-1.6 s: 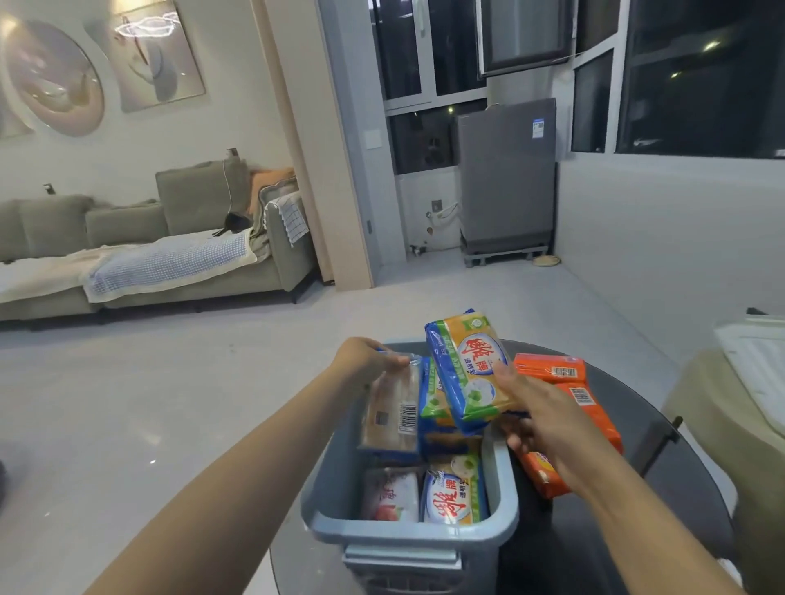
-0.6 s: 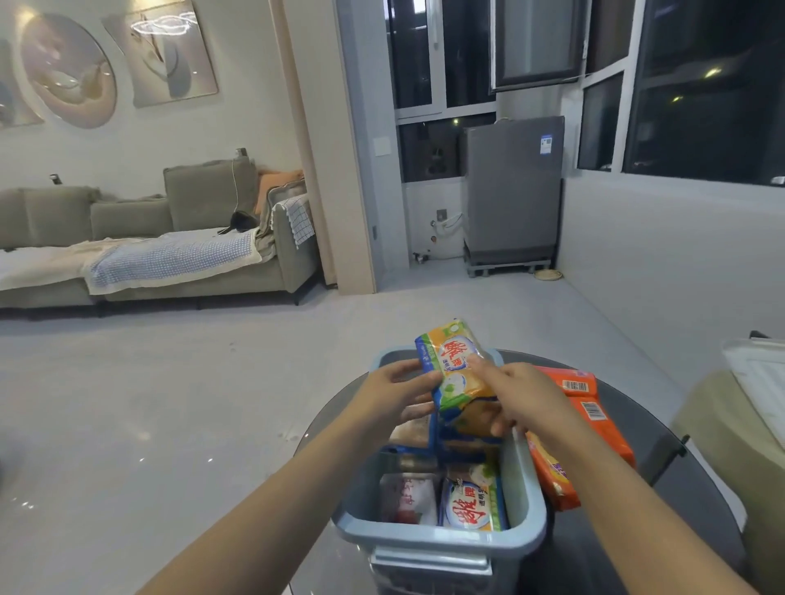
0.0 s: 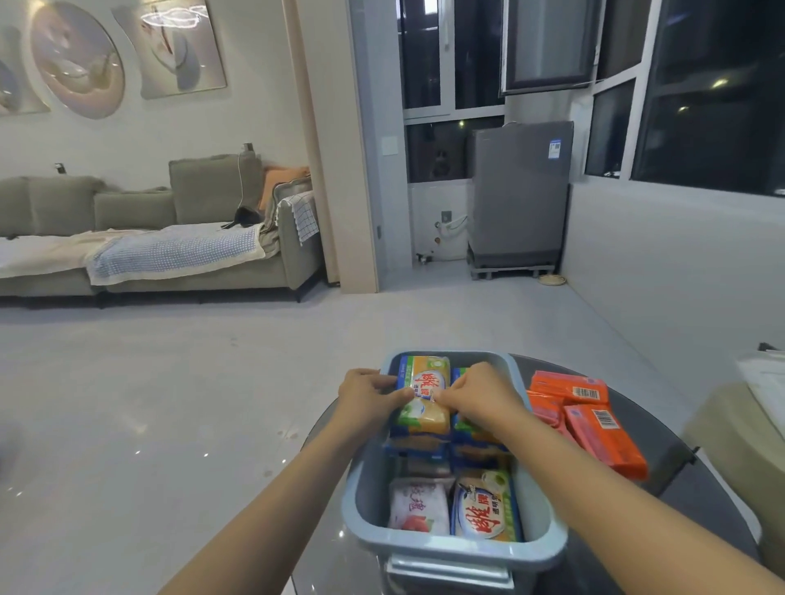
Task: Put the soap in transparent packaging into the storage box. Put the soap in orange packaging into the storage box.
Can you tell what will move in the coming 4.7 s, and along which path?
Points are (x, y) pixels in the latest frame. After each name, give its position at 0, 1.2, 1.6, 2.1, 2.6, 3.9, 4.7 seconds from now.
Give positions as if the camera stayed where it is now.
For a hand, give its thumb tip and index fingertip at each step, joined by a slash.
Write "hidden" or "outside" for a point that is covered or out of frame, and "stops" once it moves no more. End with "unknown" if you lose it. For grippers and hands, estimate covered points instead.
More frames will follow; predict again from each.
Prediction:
soap bar in orange packaging: (569, 487) (569, 487) (569, 487) (572, 463) (569, 455) (686, 459) (615, 415)
soap bar in orange packaging: (605, 439) (605, 439) (605, 439) (605, 439) (605, 439) (628, 431) (509, 415)
left hand: (414, 388)/(403, 384) (502, 380)/(488, 360) (624, 394)/(635, 388) (582, 456)/(558, 434) (577, 456)/(556, 435) (635, 434)/(603, 414) (483, 379)/(486, 402)
right hand: (432, 389)/(447, 400) (531, 394)/(515, 381) (648, 410)/(625, 400) (623, 466)/(613, 477) (589, 461)/(581, 473) (707, 443)/(676, 444) (648, 404)/(601, 392)

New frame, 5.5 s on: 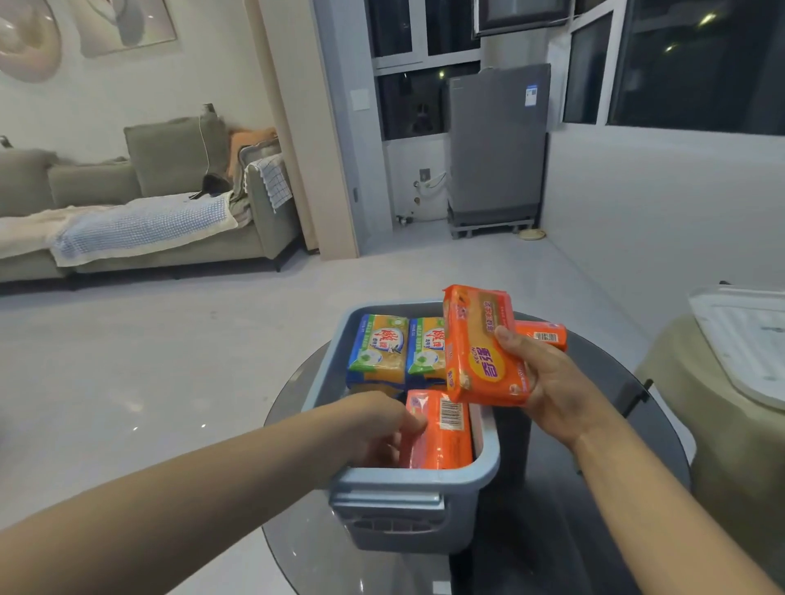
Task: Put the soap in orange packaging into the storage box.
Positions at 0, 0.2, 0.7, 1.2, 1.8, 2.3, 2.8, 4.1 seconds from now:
soap bar in orange packaging: (486, 345) (483, 346) (470, 354) (428, 405) (436, 424) (433, 427) stops
soap bar in orange packaging: (498, 353) (498, 353) (498, 353) (498, 353) (498, 353) (498, 353) (498, 353) (519, 380)
soap bar in orange packaging: (540, 335) (540, 335) (540, 335) (540, 335) (540, 335) (540, 335) (540, 335) (575, 373)
left hand: (430, 423)/(417, 430) (433, 430)/(414, 431) (423, 330)/(429, 345) (419, 383)/(414, 371) (432, 405)/(414, 423) (478, 363)/(485, 353) (577, 364)/(582, 352) (540, 377)/(483, 362)
right hand: (498, 333)/(479, 327) (494, 333)/(475, 326) (482, 338)/(479, 317) (447, 376)/(454, 329) (462, 380)/(472, 338) (534, 379)/(526, 338) (609, 358)/(593, 336) (568, 373)/(592, 368)

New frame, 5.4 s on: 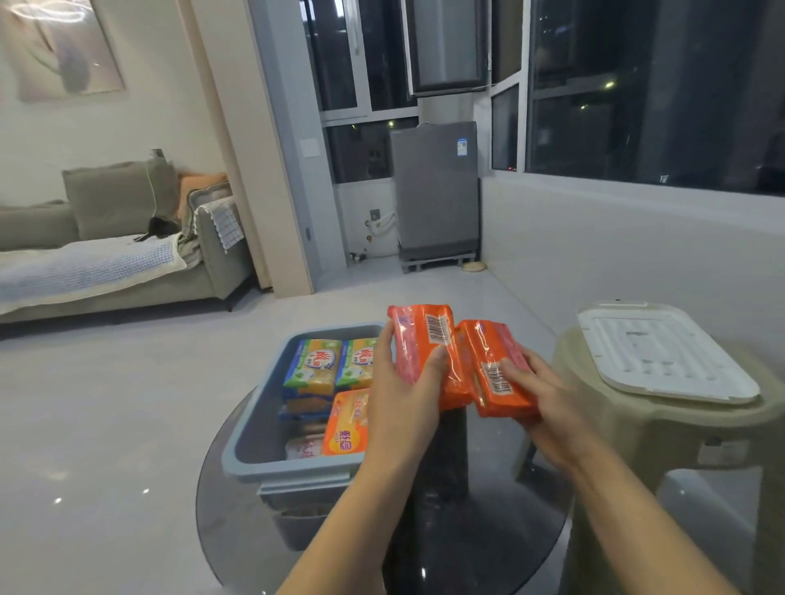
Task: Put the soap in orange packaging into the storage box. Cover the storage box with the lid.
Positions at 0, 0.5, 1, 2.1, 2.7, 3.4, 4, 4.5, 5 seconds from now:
soap bar in orange packaging: (428, 355) (305, 391) (306, 425) (292, 450) hidden hidden hidden hidden hidden
soap bar in orange packaging: (495, 367) (395, 366) (380, 361) (311, 384) (303, 424) (421, 365) stops
blue-grey plastic storage box: (313, 432) (313, 432) (313, 432) (313, 432) (313, 432) (331, 436) (407, 411) (398, 402) (370, 390)
left hand: (445, 342)/(392, 310) (308, 369)/(288, 338) (317, 409)/(301, 385) (291, 364)/(291, 357) (284, 397)/(281, 392) (266, 402)/(279, 407) (362, 381)/(362, 396) (355, 370)/(350, 381) (363, 378)/(360, 396)
right hand: (499, 359)/(494, 340) (388, 363)/(398, 335) (372, 357)/(386, 332) (313, 366)/(327, 351) (298, 420)/(314, 425) (338, 392)/(334, 387) (441, 405)/(510, 364) (459, 388)/(499, 351) (456, 346)/(458, 326)

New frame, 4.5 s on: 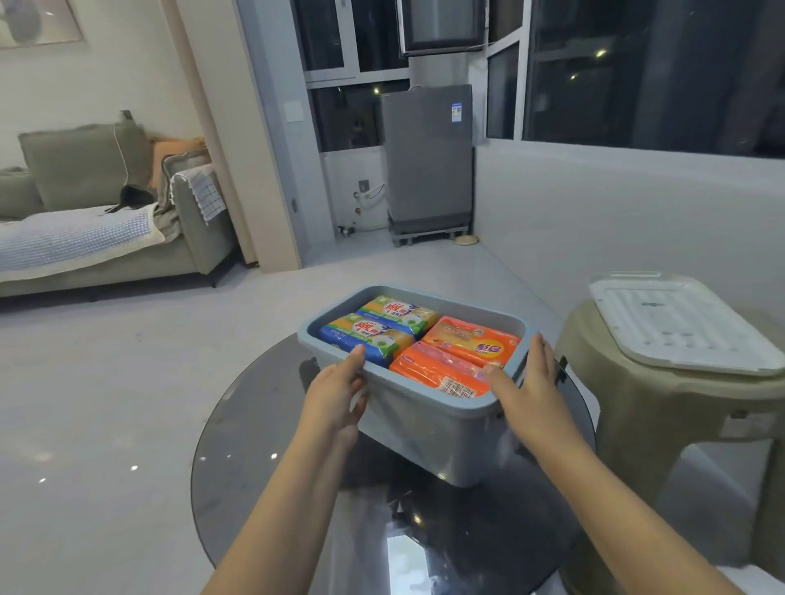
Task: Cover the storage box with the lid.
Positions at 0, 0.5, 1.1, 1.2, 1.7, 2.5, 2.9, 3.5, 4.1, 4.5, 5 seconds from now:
blue-grey plastic storage box: (420, 382) (388, 369) (388, 363) (394, 377) stops
white plastic lid with grey handle: (681, 323) (681, 323) (681, 323) (681, 323) (681, 323) (647, 290) (601, 263) (442, 276) (401, 311) (382, 305) (387, 327)
left hand: (366, 346)/(360, 358) (376, 355)/(373, 375) (394, 356)/(393, 368) (416, 362)/(420, 376) (539, 375)/(541, 389) (609, 340)/(613, 343) (571, 273)/(543, 260) (349, 260)/(305, 236) (277, 288)/(288, 315) (258, 307)/(270, 329) (291, 346)/(284, 349)
right hand: (484, 364)/(524, 324) (475, 319)/(477, 298) (481, 305)/(473, 295) (488, 311)/(478, 298) (613, 360)/(606, 352) (685, 316)/(687, 316) (724, 261)/(720, 275) (587, 253)/(565, 252) (516, 270)/(497, 274) (484, 288)/(475, 281) (483, 307)/(473, 299)

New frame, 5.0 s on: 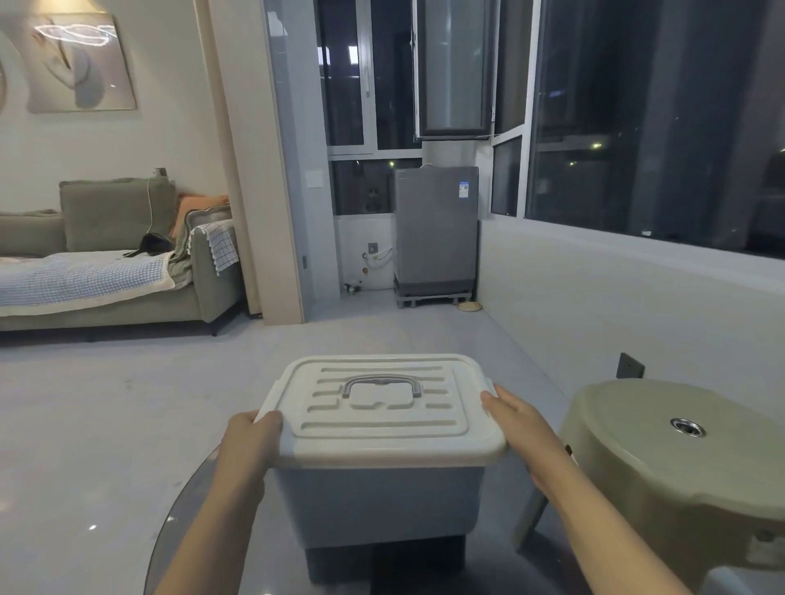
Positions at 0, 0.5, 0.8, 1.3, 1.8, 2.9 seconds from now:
blue-grey plastic storage box: (380, 478) (380, 478) (380, 478) (380, 478) (379, 477) (356, 436)
white plastic lid with grey handle: (381, 405) (381, 407) (380, 408) (380, 408) (382, 407) (366, 380)
left hand: (279, 421)/(271, 423) (282, 414)/(279, 414) (284, 416)/(285, 419) (285, 415)/(272, 413) (275, 408)/(276, 418) (271, 383)/(261, 393)
right hand: (482, 392)/(472, 381) (479, 384)/(483, 376) (474, 390)/(469, 411) (476, 392)/(482, 410) (482, 396)/(482, 402) (449, 367)/(443, 370)

